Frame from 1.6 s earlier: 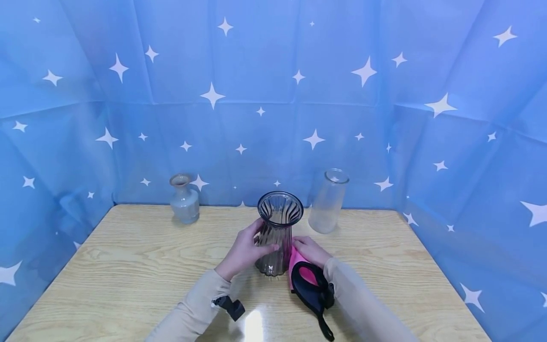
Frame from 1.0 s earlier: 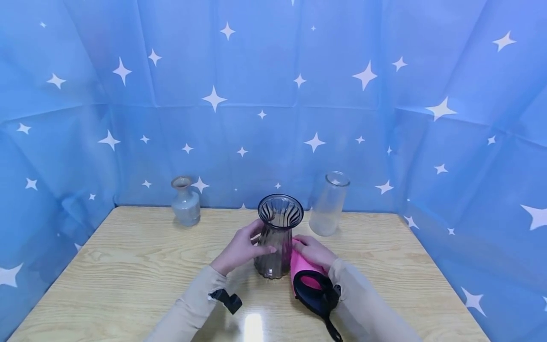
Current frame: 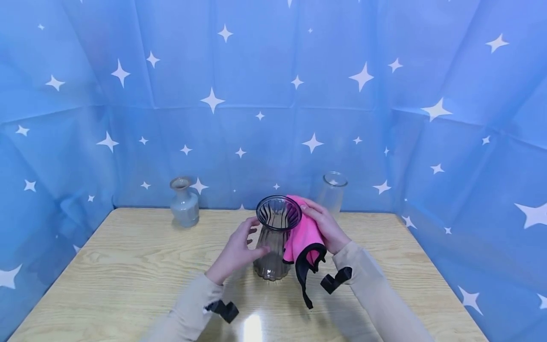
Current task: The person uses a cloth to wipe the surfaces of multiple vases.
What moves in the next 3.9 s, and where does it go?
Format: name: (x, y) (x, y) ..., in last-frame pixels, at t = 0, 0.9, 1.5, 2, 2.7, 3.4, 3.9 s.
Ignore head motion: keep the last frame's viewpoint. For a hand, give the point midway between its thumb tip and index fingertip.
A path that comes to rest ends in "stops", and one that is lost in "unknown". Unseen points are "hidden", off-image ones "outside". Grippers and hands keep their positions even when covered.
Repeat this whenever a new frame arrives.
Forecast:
pink cloth with black trim: (305, 239) (302, 256) (305, 281) (306, 280) (305, 251) (306, 233) (303, 238)
right hand: (305, 202) (295, 223) (293, 244) (296, 249) (296, 216) (304, 195) (301, 201)

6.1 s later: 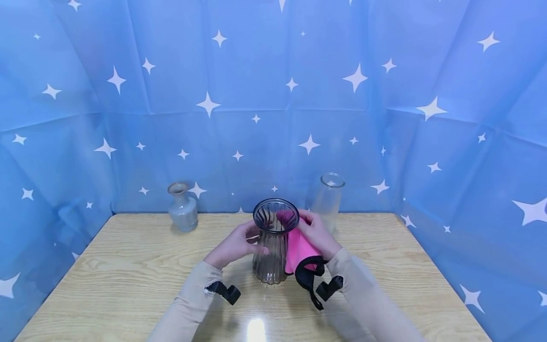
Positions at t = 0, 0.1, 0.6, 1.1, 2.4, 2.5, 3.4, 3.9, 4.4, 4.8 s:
dark ribbed glass vase: (273, 242) (274, 242) (275, 243) (273, 242) (274, 241) (274, 241) (277, 229) (280, 217) (289, 205) (293, 199)
pink cloth with black trim: (303, 256) (303, 251) (304, 238) (299, 251) (305, 283) (305, 284) (312, 279) (318, 280) (325, 289) (327, 291)
left hand: (279, 237) (279, 238) (279, 241) (282, 241) (282, 240) (281, 240) (284, 227) (286, 213) (296, 200) (299, 194)
right hand: (296, 216) (298, 211) (303, 200) (295, 211) (291, 249) (292, 252) (305, 243) (308, 240) (311, 248) (312, 251)

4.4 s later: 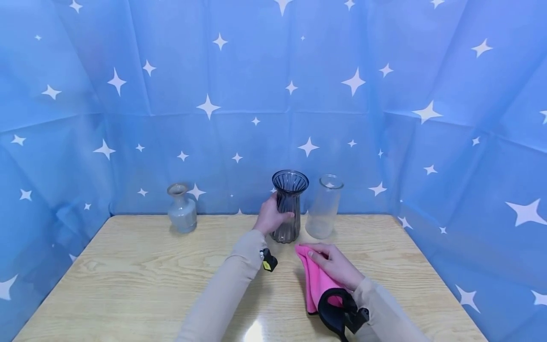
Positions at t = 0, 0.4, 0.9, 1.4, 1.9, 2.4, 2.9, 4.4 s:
pink cloth with black trim: (324, 290) (326, 291) (333, 293) (335, 288) (333, 288) (330, 291) (329, 296) (314, 267)
small gray-blue ceramic vase: (181, 211) (181, 211) (181, 211) (181, 211) (181, 211) (181, 211) (181, 211) (196, 216)
left hand: (295, 201) (298, 195) (297, 197) (274, 209) (253, 229) (207, 243) (179, 222) (198, 213)
right hand: (310, 249) (311, 252) (320, 254) (326, 250) (327, 246) (322, 252) (317, 258) (301, 231)

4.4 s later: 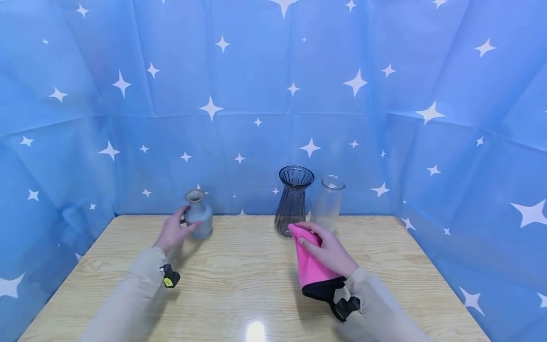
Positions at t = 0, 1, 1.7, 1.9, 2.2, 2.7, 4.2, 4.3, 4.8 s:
pink cloth with black trim: (315, 268) (283, 259) (274, 256) (274, 262) (274, 266) (280, 274) (287, 275) (287, 275) (282, 263)
small gray-blue ceramic vase: (198, 217) (225, 231) (249, 245) (253, 248) (254, 248) (256, 247) stops
left hand: (201, 213) (229, 229) (255, 244) (260, 247) (261, 247) (262, 250) (264, 250) (265, 250) (267, 247)
right hand: (303, 231) (271, 226) (275, 217) (272, 220) (274, 230) (276, 244) (282, 242) (281, 242) (283, 230)

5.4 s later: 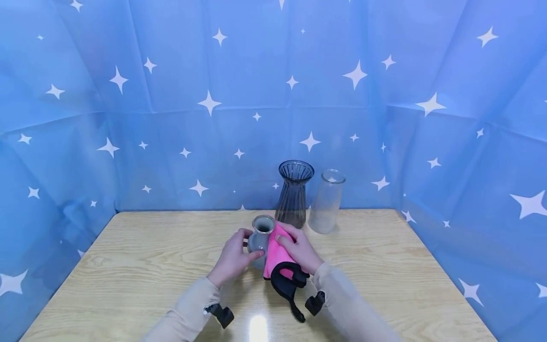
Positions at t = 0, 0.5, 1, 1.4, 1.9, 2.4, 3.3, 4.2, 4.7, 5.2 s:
pink cloth with black trim: (281, 261) (287, 268) (290, 277) (291, 278) (292, 281) (293, 280) (294, 260) (290, 248) (293, 263) (295, 266)
small gray-blue ceramic vase: (260, 243) (263, 243) (265, 242) (265, 242) (265, 242) (266, 242) (268, 242) stops
left hand: (266, 244) (267, 241) (267, 242) (267, 241) (267, 241) (268, 241) (271, 240) (275, 240) stops
right hand: (281, 229) (285, 235) (288, 243) (288, 247) (288, 254) (289, 251) (286, 229) (290, 212) (289, 226) (292, 232)

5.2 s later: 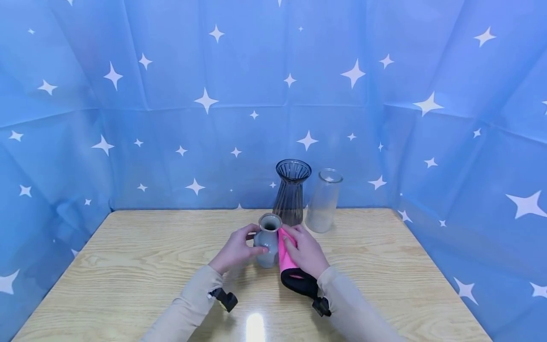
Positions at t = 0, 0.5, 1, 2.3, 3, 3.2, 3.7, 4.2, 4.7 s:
pink cloth with black trim: (291, 266) (291, 276) (291, 284) (293, 268) (292, 252) (293, 250) (289, 265) (293, 270) (288, 276)
right hand: (289, 231) (292, 236) (290, 253) (289, 232) (294, 218) (296, 216) (286, 228) (291, 236) (293, 239)

